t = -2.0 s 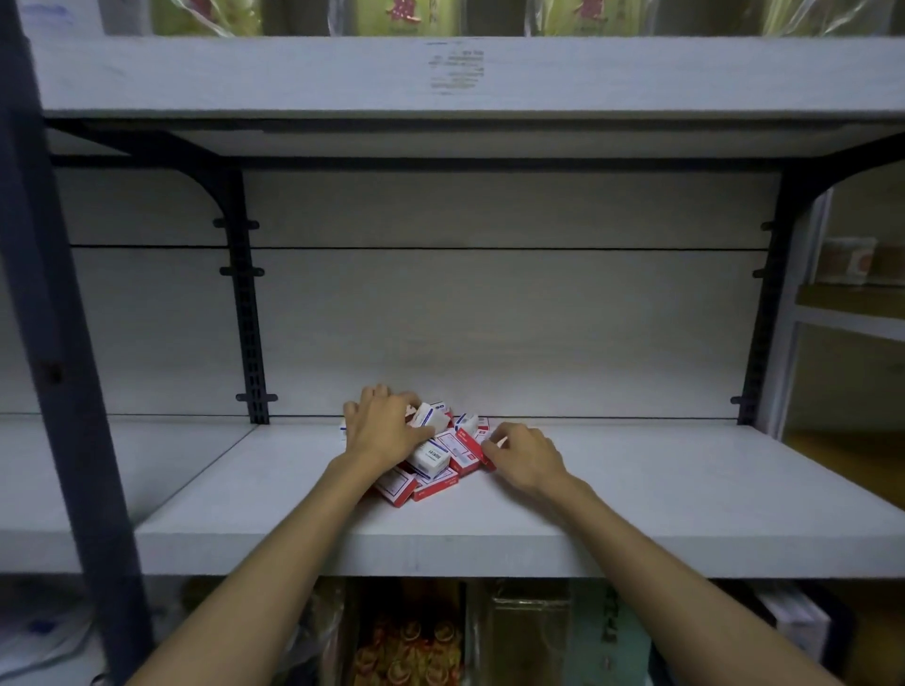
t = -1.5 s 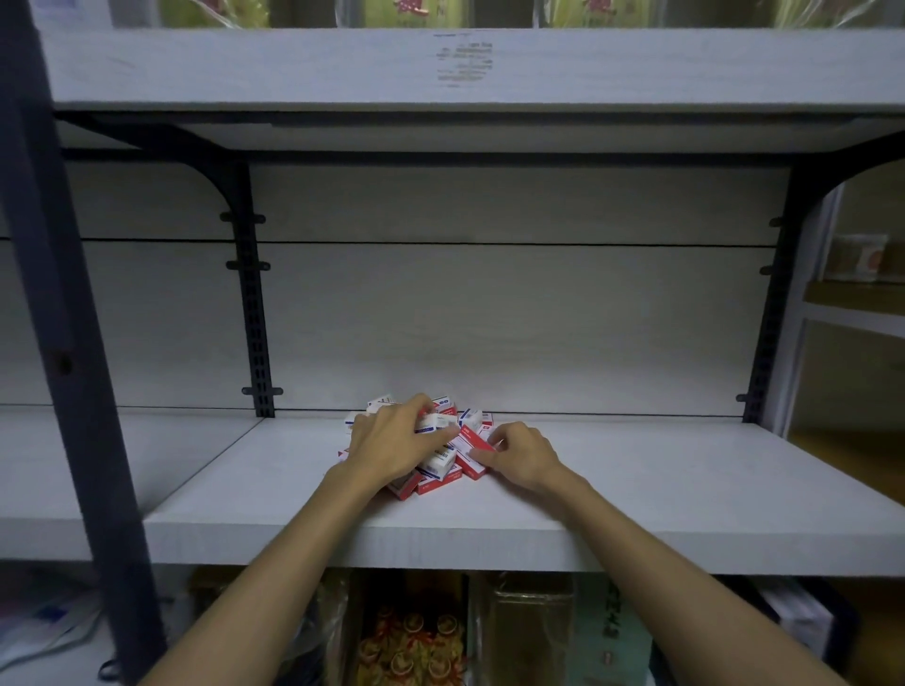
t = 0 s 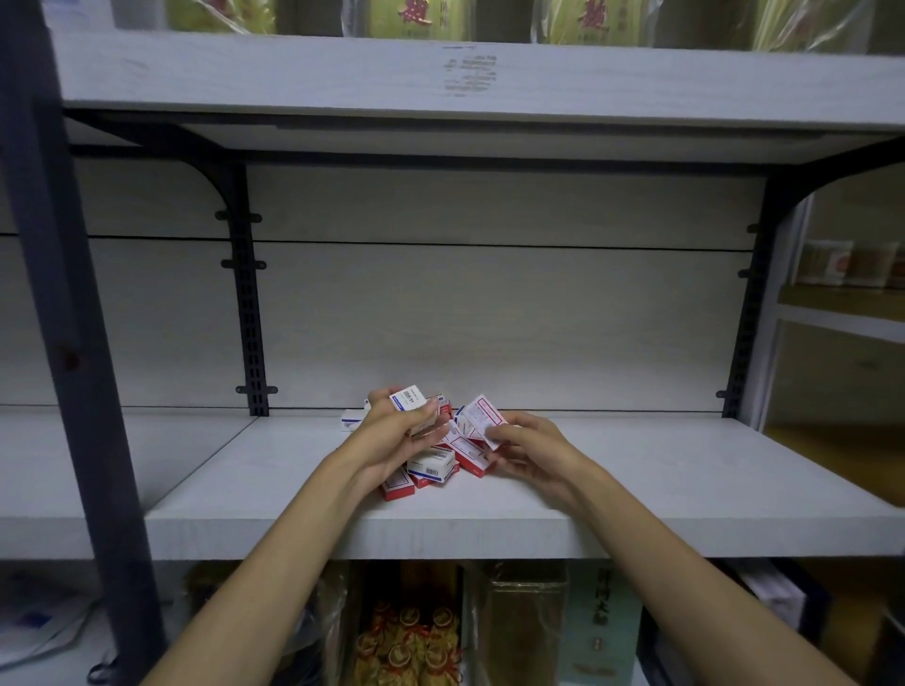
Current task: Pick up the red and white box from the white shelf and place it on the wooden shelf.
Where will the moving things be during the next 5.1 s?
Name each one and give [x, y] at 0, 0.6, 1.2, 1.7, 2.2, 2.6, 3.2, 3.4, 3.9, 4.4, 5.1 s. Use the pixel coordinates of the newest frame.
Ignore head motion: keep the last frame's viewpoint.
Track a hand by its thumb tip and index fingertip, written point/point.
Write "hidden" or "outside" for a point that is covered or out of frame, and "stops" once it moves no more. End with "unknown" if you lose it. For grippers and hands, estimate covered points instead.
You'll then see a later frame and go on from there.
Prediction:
red and white box: [481, 420] [499, 427] [527, 437] [761, 495] outside outside outside outside outside stops
white and blue box: [409, 402] [421, 408] [454, 421] [673, 489] outside outside outside outside outside outside outside
left hand: [438, 411]/[413, 391] [452, 417]/[418, 390] [465, 449]/[457, 410] [677, 518]/[659, 465] outside outside outside outside outside outside outside
right hand: [484, 434]/[481, 426] [499, 440]/[505, 420] [530, 444]/[534, 422] [773, 522]/[752, 476] outside outside outside outside outside outside outside

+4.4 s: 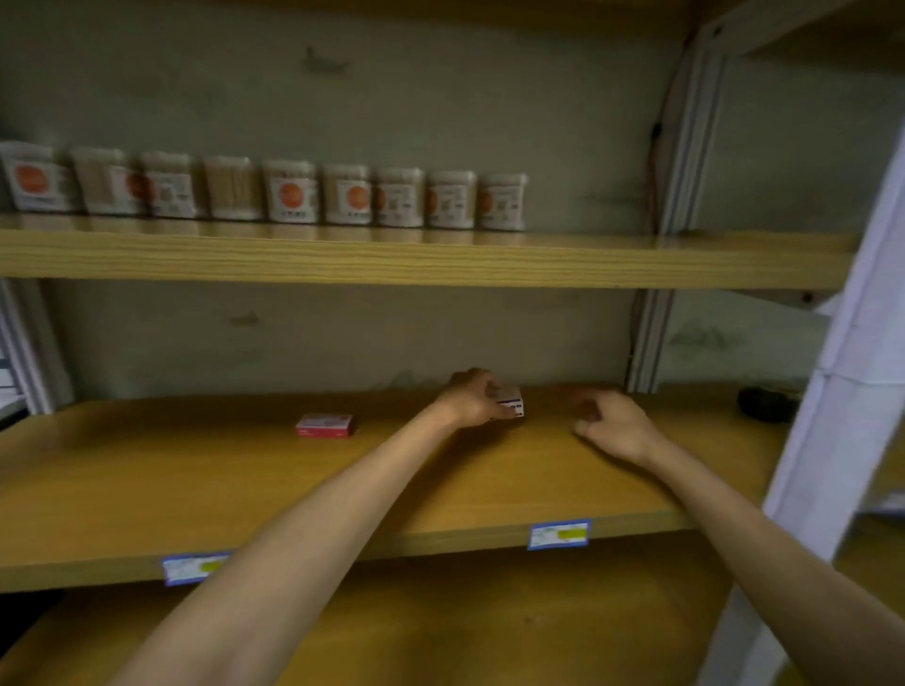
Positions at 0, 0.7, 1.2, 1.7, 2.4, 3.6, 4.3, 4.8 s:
white and blue box: [508, 403] [536, 405] stops
left hand: [518, 412]/[499, 386] [490, 400]/[491, 381] [231, 463]/[234, 431] outside outside outside outside outside
right hand: [574, 429]/[568, 406] [547, 416]/[536, 400] [294, 448]/[282, 429] outside outside outside outside outside

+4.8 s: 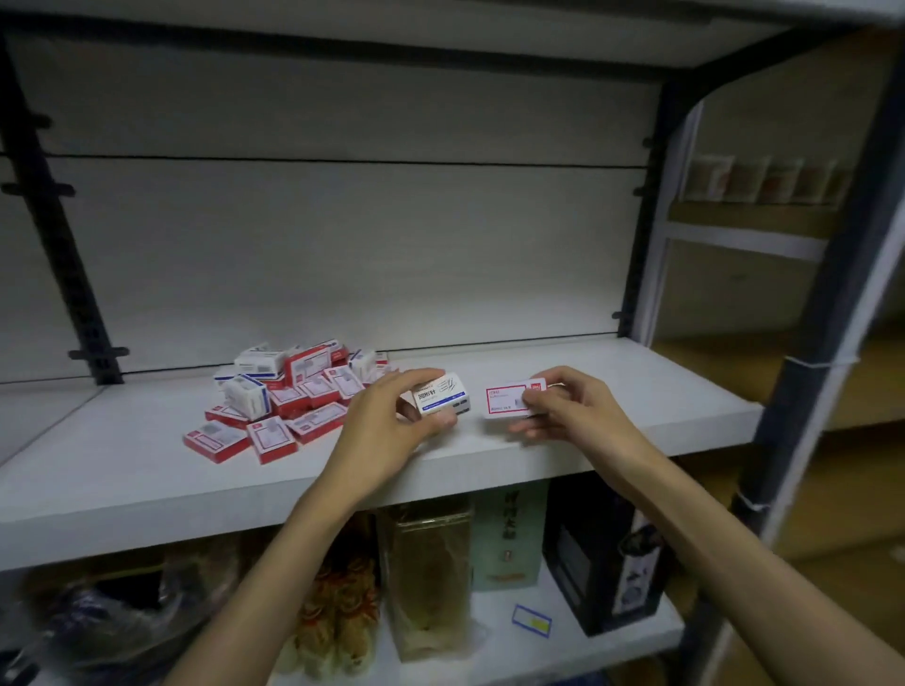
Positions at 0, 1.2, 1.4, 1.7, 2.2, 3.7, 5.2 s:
red and white box: [515, 399] outside outside [893, 360] [864, 350] stops
white and blue box: [440, 396] outside [899, 376] [860, 355] [861, 350] outside outside
left hand: [452, 412]/[444, 369] outside outside/[899, 360] [882, 359]/[858, 341] [881, 354]/[860, 337] outside [642, 502]/[607, 472]
right hand: [526, 397]/[526, 394] outside outside [904, 364]/[900, 351] [881, 351]/[877, 336] outside [659, 458]/[635, 442]

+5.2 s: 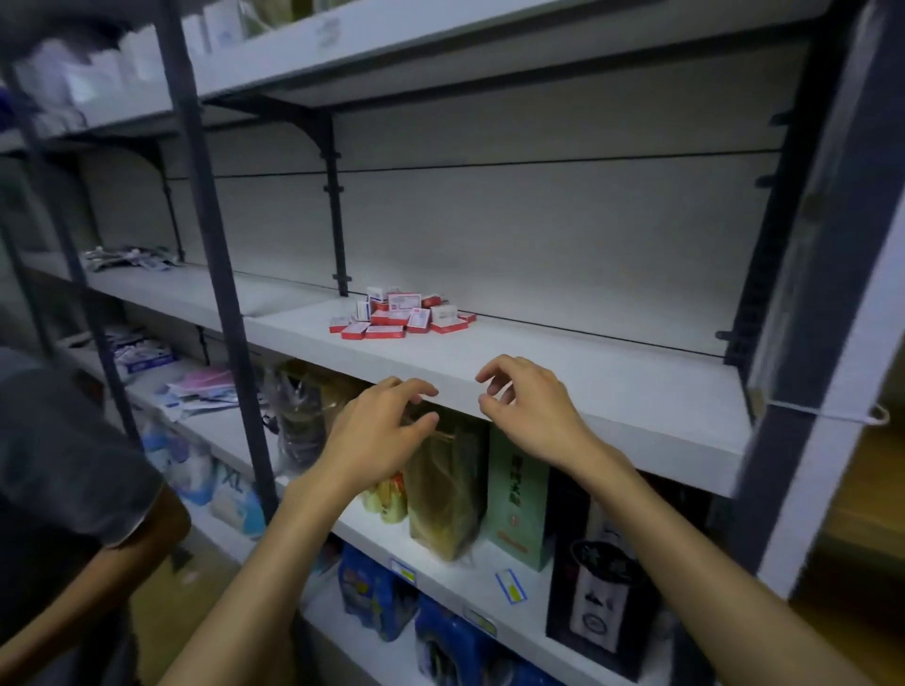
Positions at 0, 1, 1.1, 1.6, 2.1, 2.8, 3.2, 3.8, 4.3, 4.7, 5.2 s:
red and white box: [355, 331] [355, 331] [356, 326] [356, 333] [352, 305] [401, 310] [532, 386] outside outside outside outside
red and white box: [385, 332] [385, 332] [385, 332] [388, 335] [406, 330] [449, 327] [588, 415] outside outside outside outside
left hand: [438, 409]/[439, 385] [367, 321]/[347, 314] [360, 324]/[343, 320] [348, 329]/[353, 320] [345, 306]/[346, 291] [392, 318]/[397, 295] [513, 410]/[526, 370] outside outside outside outside
right hand: [479, 393]/[476, 378] [405, 328]/[406, 322] [396, 325]/[398, 319] [374, 325]/[393, 323] [388, 326]/[410, 336] [435, 339]/[453, 322] [572, 434]/[598, 403] outside outside outside outside

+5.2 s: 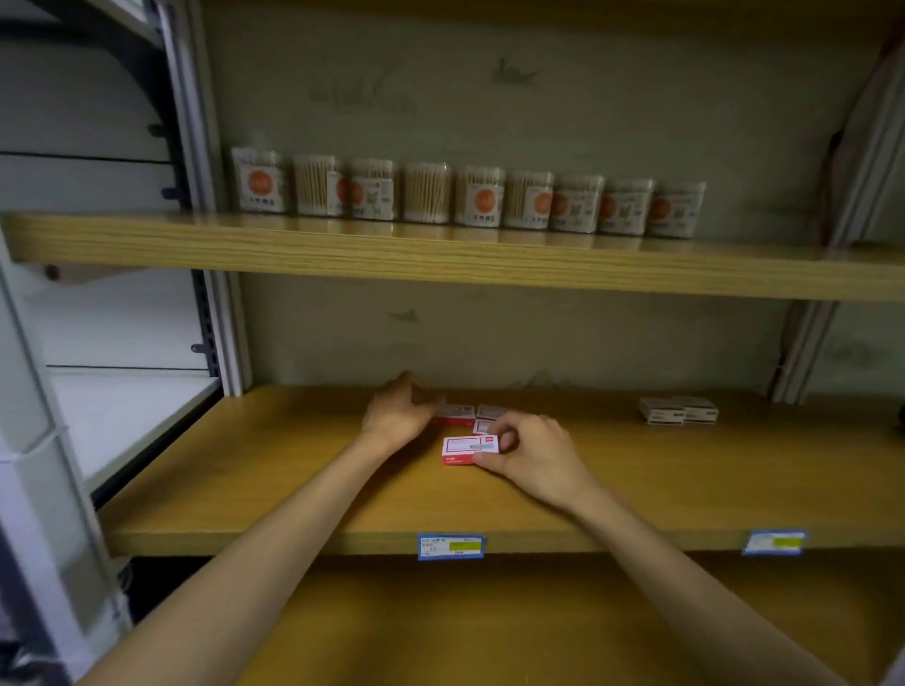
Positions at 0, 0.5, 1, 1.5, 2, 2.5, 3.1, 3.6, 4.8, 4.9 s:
red and white box: [486, 427] [492, 428] [494, 433] [505, 433] stops
red and white box: [471, 448] [446, 429] [457, 430] stops
left hand: [447, 399]/[427, 393] [435, 437]/[431, 418] [439, 435]/[435, 413] [259, 518]/[267, 479] outside outside outside outside outside outside
right hand: [472, 453]/[485, 432] [478, 437]/[486, 406] [479, 444]/[473, 414] [300, 513]/[284, 489] outside outside outside outside outside outside

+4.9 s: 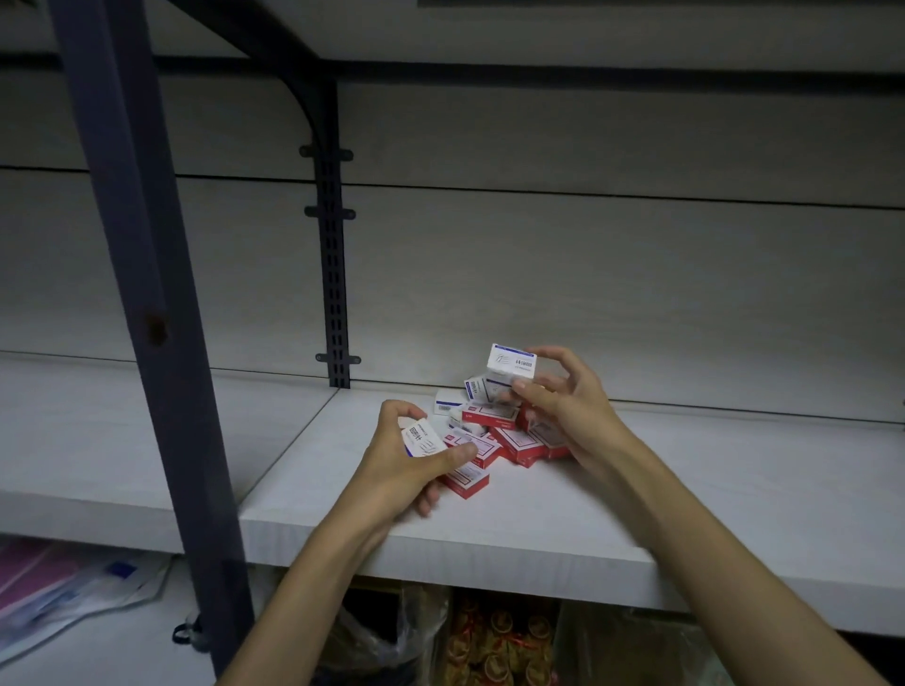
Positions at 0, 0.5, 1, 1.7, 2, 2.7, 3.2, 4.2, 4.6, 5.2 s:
white and blue box: [423, 440] [441, 440] [439, 441] [735, 509] outside outside outside outside outside outside
white and blue box: [511, 365] [522, 386] [519, 399] [870, 534] outside outside outside outside outside outside
left hand: [473, 448]/[428, 421] [473, 471]/[444, 423] [473, 469]/[435, 425] [773, 556]/[750, 480] outside outside outside outside outside outside
right hand: [511, 387]/[523, 357] [522, 402]/[516, 379] [520, 395]/[511, 371] [862, 555]/[845, 497] outside outside outside outside outside outside

